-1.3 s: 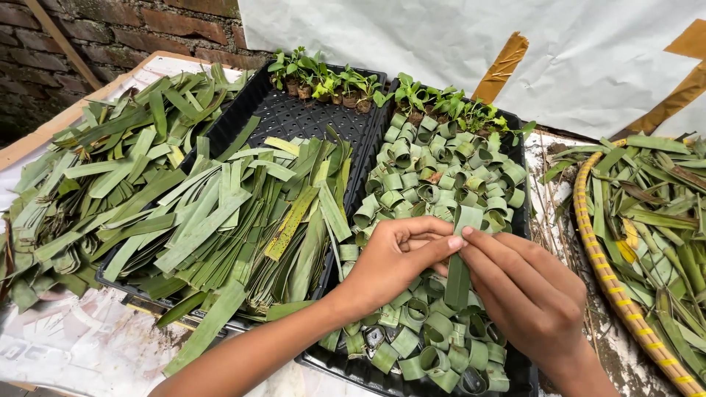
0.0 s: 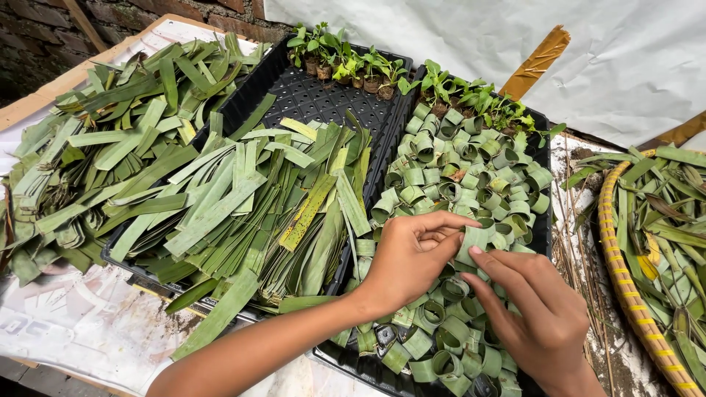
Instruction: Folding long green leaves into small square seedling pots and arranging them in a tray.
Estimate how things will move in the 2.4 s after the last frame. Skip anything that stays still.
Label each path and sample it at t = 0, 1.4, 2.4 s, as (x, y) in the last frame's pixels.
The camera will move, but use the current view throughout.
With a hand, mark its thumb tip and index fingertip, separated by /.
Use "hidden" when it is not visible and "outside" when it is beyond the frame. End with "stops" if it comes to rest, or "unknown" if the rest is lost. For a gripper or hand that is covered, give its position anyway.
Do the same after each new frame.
green leaf strip: (474, 244) (454, 209) (460, 221)
left hand: (461, 234)/(481, 229) (448, 210)/(448, 203) (448, 235)/(457, 231)
right hand: (465, 275)/(475, 253) (469, 258)/(471, 262) (473, 239)/(464, 247)

